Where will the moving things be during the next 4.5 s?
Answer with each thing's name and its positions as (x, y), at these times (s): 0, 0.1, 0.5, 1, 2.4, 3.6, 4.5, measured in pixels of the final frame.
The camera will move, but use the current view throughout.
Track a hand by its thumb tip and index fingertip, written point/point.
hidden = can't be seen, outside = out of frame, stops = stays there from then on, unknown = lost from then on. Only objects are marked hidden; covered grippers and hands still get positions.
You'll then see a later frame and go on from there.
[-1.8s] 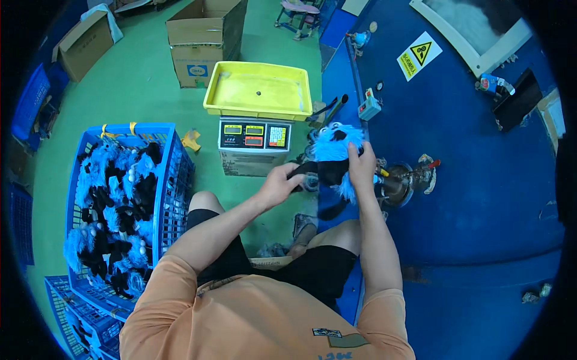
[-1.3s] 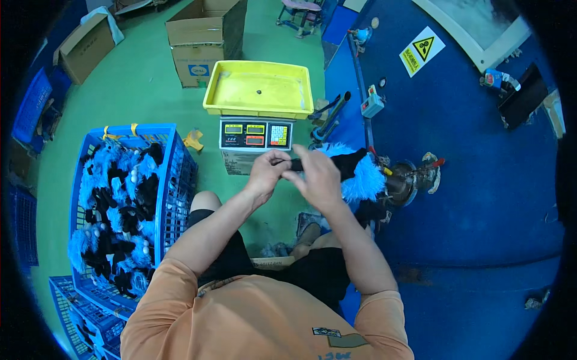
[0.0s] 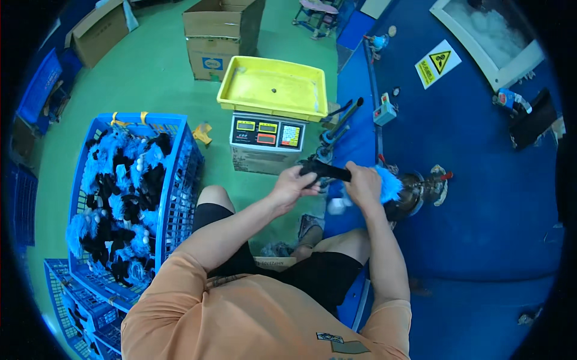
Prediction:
blue furry plush toy with black limbs: (368, 183) (367, 183) (374, 186) (376, 185) (349, 175) (346, 174) (368, 187)
left hand: (314, 175)/(316, 174) (312, 175)/(314, 173) (322, 180)/(324, 177) (324, 170)/(324, 170) (270, 177)/(277, 178) (323, 197)/(324, 190) (332, 157)/(329, 158)
right hand: (350, 181)/(353, 175) (346, 180)/(349, 173) (355, 180)/(357, 174) (357, 181)/(360, 176) (318, 173)/(322, 167) (312, 171)/(319, 161) (347, 178)/(351, 171)

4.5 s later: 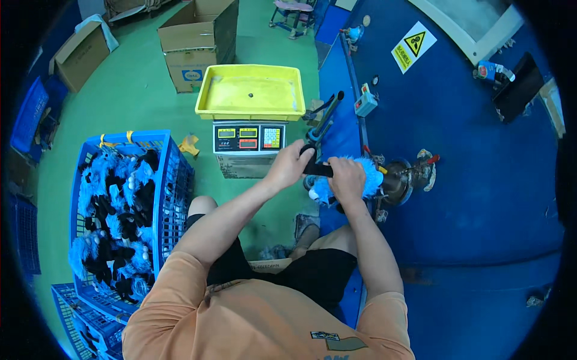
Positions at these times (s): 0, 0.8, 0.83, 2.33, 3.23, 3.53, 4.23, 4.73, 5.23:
blue furry plush toy with black limbs: (352, 179) (327, 180) (326, 180) (325, 168) (324, 171) (319, 169) (321, 166) (314, 164) (312, 169)
left hand: (310, 154)/(309, 156) (259, 165)/(263, 165) (257, 165)/(261, 165) (297, 168)/(292, 151) (298, 164)/(293, 155) (285, 155)/(288, 152) (287, 150)/(288, 144) (288, 167)/(286, 148) (301, 172)/(297, 153)
right hand: (330, 173)/(333, 165) (300, 174)/(311, 165) (298, 174)/(310, 165) (318, 167)/(322, 154) (318, 169)/(322, 160) (317, 170)/(322, 164) (315, 167)/(322, 161) (314, 163)/(324, 156) (339, 152)/(344, 161)

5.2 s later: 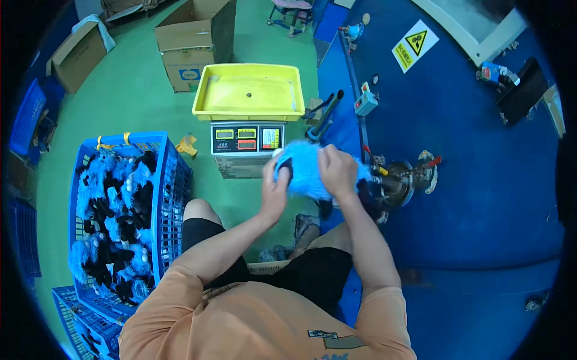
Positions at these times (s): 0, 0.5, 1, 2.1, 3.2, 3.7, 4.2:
blue furry plush toy with black limbs: (314, 170) (314, 166) (327, 173) (298, 166) (295, 163) (290, 163) (289, 161)
left hand: (302, 174)/(298, 154) (290, 170)/(282, 151) (298, 186)/(290, 172) (293, 189)/(284, 172) (296, 183)/(293, 178) (292, 176)/(289, 172) (295, 176)/(291, 170)
right hand: (341, 154)/(346, 162) (327, 150)/(332, 158) (341, 153)/(346, 161) (311, 145)/(319, 151) (323, 150)/(331, 158) (321, 147)/(327, 155) (322, 147)/(326, 153)

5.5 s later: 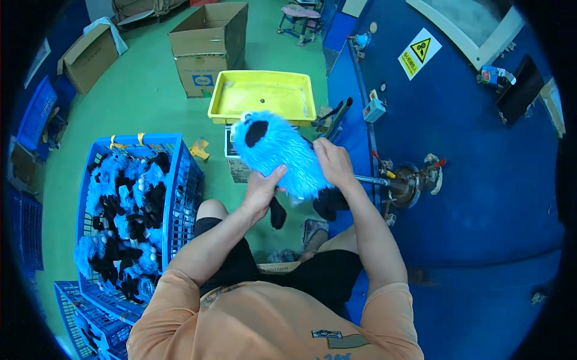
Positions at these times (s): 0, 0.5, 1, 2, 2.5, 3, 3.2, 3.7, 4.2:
blue furry plush toy with black limbs: (284, 157) (243, 72) (255, 99) (249, 97) (243, 143) (300, 173) (320, 175) (324, 168) (242, 160)
left hand: (281, 167)/(279, 165) (250, 92)/(250, 94) (247, 162)/(247, 161) (238, 103)/(245, 108) (218, 156)/(232, 158) (274, 179)/(282, 186) (312, 180)/(317, 189) (324, 183)/(322, 196) (227, 172)/(231, 187)
right hand: (318, 146)/(319, 150) (330, 151)/(335, 156) (328, 151)/(332, 157) (331, 150)/(337, 155) (293, 167)/(290, 163) (349, 178)/(352, 174) (386, 181)/(391, 177) (389, 181)/(392, 177) (336, 163)/(339, 160)

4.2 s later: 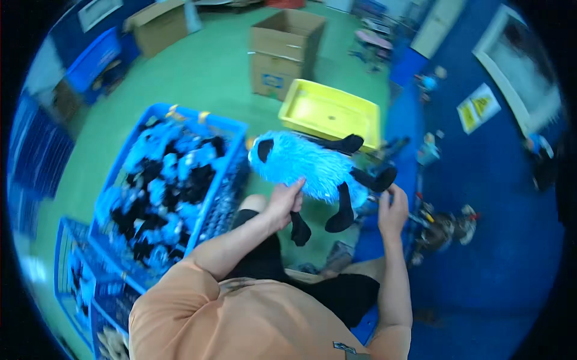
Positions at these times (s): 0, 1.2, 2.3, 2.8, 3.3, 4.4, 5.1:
blue furry plush toy with black limbs: hidden (197, 219) (173, 169) (276, 145) (317, 198) (319, 185) (343, 187)
left hand: (288, 173)/(288, 188) (201, 234)/(193, 232) (154, 171)/(155, 162) (237, 132)/(253, 122) (304, 185)/(314, 182) (297, 173)/(305, 173) (325, 183)/(329, 179)
right hand: (387, 193)/(390, 191) (396, 189)/(397, 194) (373, 185)/(370, 186) (307, 189)/(304, 181) (329, 217)/(330, 208) (368, 195)/(369, 192) (367, 203)/(364, 206)

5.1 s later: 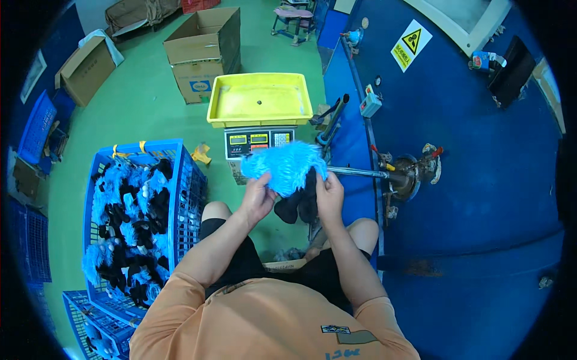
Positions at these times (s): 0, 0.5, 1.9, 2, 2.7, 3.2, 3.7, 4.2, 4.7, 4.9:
blue furry plush toy with black limbs: (287, 167) (339, 168) (350, 178) (350, 178) (354, 177) (357, 179) (358, 178) (362, 179) (341, 176) (334, 175)
left hand: (268, 169)/(271, 165) (321, 181)/(319, 169) (306, 172)/(306, 166) (305, 173)/(304, 167) (312, 166)/(313, 164) (302, 176)/(304, 174) (302, 169)/(306, 169) (310, 166)/(311, 163) (271, 172)/(271, 170) (257, 175)/(260, 173)
right hand: (316, 175)/(315, 179) (375, 176)/(377, 172) (323, 171)/(335, 169) (321, 171)/(333, 169) (335, 174)/(338, 170) (343, 172)/(343, 169) (343, 173)/(344, 169) (344, 174)/(344, 170) (317, 170)/(317, 166) (308, 168)/(309, 166)

